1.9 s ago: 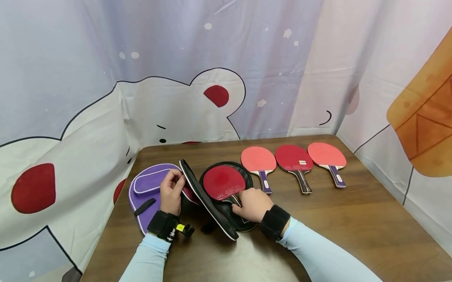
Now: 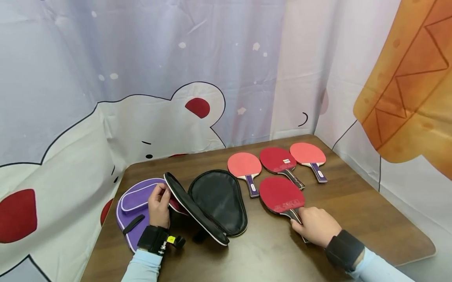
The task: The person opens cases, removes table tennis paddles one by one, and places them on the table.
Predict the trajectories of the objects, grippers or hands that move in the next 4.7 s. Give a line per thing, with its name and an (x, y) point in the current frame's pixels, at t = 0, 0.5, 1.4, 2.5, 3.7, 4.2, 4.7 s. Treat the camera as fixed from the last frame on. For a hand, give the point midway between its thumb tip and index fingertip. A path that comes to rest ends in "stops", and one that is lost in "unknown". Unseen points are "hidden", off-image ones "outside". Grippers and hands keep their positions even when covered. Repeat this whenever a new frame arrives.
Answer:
red table tennis paddle with dark handle: (283, 198) (279, 193) (279, 191) (273, 193) stops
maroon paddle case with black lining: (206, 206) (205, 206) (205, 205) (205, 206) (207, 203) (214, 197) (218, 198)
left hand: (170, 190) (170, 190) (170, 190) (171, 190) (184, 187) (195, 192) (196, 196)
right hand: (299, 224) (294, 217) (294, 217) (256, 193) (212, 203) (230, 191) (240, 191)

